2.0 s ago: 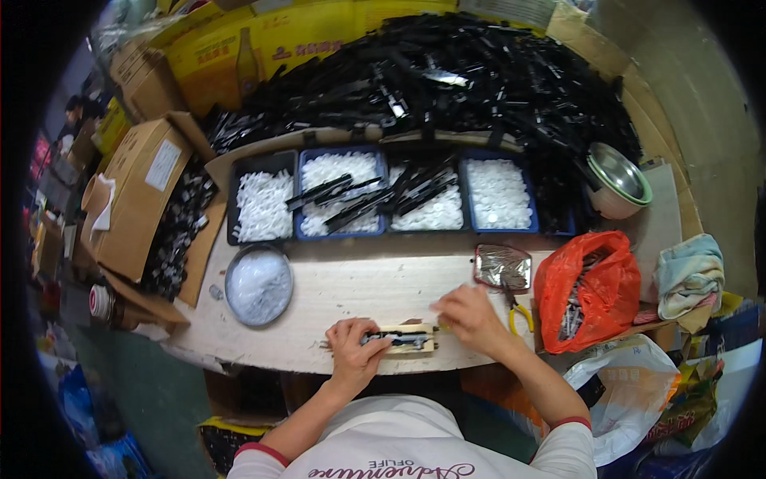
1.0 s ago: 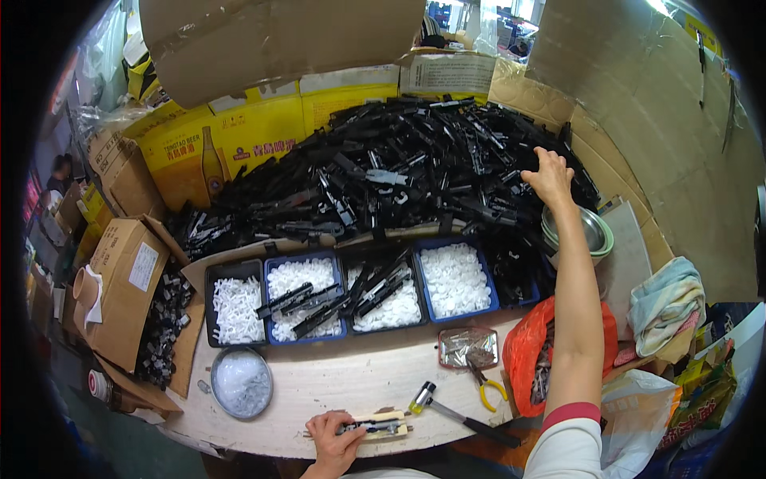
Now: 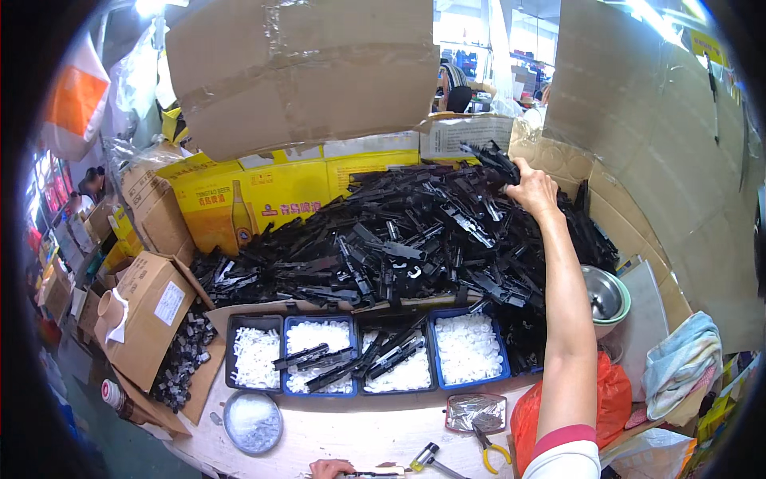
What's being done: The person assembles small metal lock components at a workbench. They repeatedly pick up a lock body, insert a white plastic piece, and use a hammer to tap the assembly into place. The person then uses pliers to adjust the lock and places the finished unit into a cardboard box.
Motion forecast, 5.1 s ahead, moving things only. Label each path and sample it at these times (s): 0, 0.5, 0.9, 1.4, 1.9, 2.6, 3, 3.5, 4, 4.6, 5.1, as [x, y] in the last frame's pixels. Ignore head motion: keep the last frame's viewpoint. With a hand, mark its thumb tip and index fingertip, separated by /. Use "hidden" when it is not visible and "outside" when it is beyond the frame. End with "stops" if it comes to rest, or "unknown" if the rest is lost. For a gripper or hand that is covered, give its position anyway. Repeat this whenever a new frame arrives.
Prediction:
yellow-tipped hammer: [443, 468] [443, 468] [443, 468] [443, 468] [443, 468] [443, 468] [443, 468] [443, 468] [453, 473] outside outside
bunch of black lock parts: [494, 163] [376, 336] [344, 408] [334, 415] stops
black lock cover plate: hidden hidden hidden [403, 428] [377, 416] [362, 458] [356, 473] [358, 472] [376, 473] stops
left hand: outside/[352, 472] outside/[369, 478] outside/[372, 475] [368, 478]/[367, 472] [365, 478]/[363, 473] [341, 469]/[347, 461] outside/[345, 467] outside/[343, 467] outside/[368, 473] outside/[377, 476] outside/[375, 476]
right hand: [510, 189]/[516, 160] [407, 348]/[393, 322] [372, 411]/[368, 392] [398, 439]/[406, 426] [383, 429]/[386, 416] [375, 461]/[380, 440] outside/[364, 466] outside/[360, 467] [440, 457]/[444, 443] outside/[410, 472] outside/[405, 476]

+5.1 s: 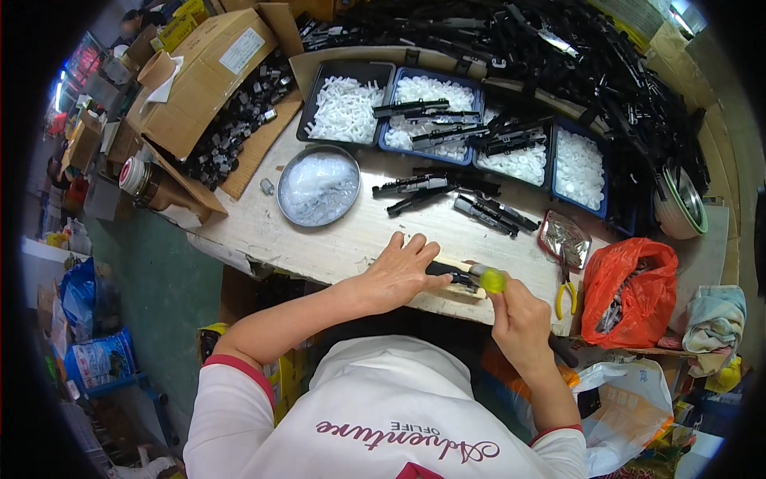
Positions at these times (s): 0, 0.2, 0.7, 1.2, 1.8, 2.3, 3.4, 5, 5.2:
yellow-tipped hammer: [527, 321] [520, 318] [497, 301] [483, 290] [552, 314] [537, 294] stops
yellow-handled pliers: [566, 284] [566, 284] [566, 284] [566, 284] [566, 284] [563, 281] [459, 298] [422, 310] [484, 280]
black lock body: [450, 275] [450, 273] [442, 271] [429, 266] [454, 276] [418, 257] [410, 276] [363, 321] [283, 304]
black lock cover plate: [450, 273] [450, 270] [442, 268] [429, 265] [455, 274] [418, 257] [410, 276] [362, 321] [283, 304]
left hand: [423, 280]/[448, 278] [416, 278]/[450, 276] [413, 271]/[441, 234] [409, 280]/[403, 228] [444, 286]/[464, 254] [424, 233]/[432, 215] [429, 280]/[434, 264] [382, 295]/[397, 302] [315, 306]/[311, 291]
right hand: [485, 291]/[493, 283] [478, 298]/[485, 289] [472, 287]/[470, 262] [445, 261]/[448, 247] [518, 286]/[525, 273] [558, 288]/[567, 283] [452, 311]/[460, 306] [425, 326]/[438, 317] [477, 287]/[488, 281]

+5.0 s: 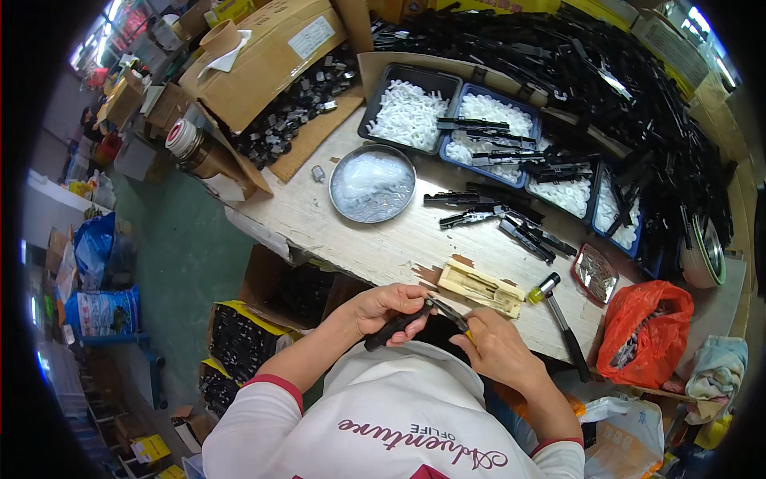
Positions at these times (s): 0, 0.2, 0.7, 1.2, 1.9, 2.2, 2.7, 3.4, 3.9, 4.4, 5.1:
yellow-handled pliers: [458, 321] [519, 301] [595, 300] [594, 309] stops
black lock body: [397, 325] [314, 295] hidden hidden hidden hidden hidden hidden hidden hidden hidden
black lock cover plate: [397, 325] [314, 295] hidden hidden hidden hidden hidden hidden hidden hidden hidden
black lock body: [527, 241] [527, 241] [527, 241] [524, 235] [473, 282] [480, 286] [489, 287] stops
small grey metal latch: [318, 174] [318, 174] [314, 174] [309, 209] [438, 267] [456, 275] stops
small white plastic piece: hidden hidden hidden hidden hidden hidden hidden [482, 140] [493, 193] [483, 271] [479, 273]
small metal spring: hidden hidden hidden hidden hidden hidden hidden hidden [587, 267] [495, 278] [484, 273]
left hand: [422, 301]/[433, 311] [348, 302]/[345, 287] [322, 178]/[314, 168] [307, 208]/[308, 204] [434, 262]/[438, 258] [463, 277]/[463, 268] [462, 258]/[466, 257] [486, 147]/[474, 139] [488, 182]/[490, 178] [478, 256]/[483, 251] [473, 265]/[476, 259]
right hand: [455, 338]/[469, 331] [509, 307]/[520, 303] [587, 303]/[597, 304] [518, 243]/[514, 233] [472, 296]/[460, 284] [486, 287]/[483, 278] [528, 276]/[528, 270] [584, 267]/[586, 264] [585, 270]/[585, 268] [497, 285]/[502, 278] [485, 282]/[487, 272]

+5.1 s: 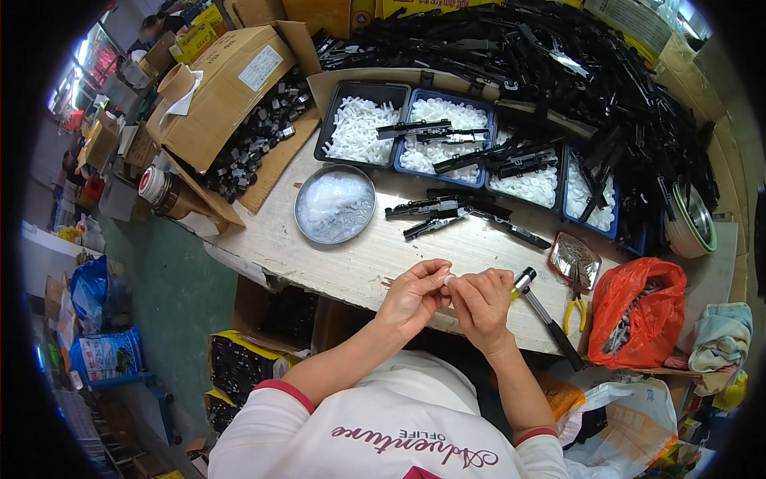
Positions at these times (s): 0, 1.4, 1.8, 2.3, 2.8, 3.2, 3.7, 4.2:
small white plastic piece: hidden hidden hidden hidden hidden [529, 213] [476, 287] [465, 283]
small metal spring: hidden hidden hidden hidden hidden [567, 258] [480, 283] [468, 283]
left hand: [442, 272]/[446, 266] [434, 288]/[441, 274] [437, 292]/[438, 277] [522, 207]/[517, 199] [519, 181]/[522, 181] [526, 214]/[528, 212] [468, 285]/[472, 282] [455, 281]/[461, 279]
right hand: [455, 288]/[455, 278] [448, 291]/[447, 286] [457, 289]/[455, 283] [562, 271]/[568, 266] [564, 265]/[563, 262] [566, 263]/[566, 258] [486, 286]/[487, 281] [474, 288]/[475, 282]

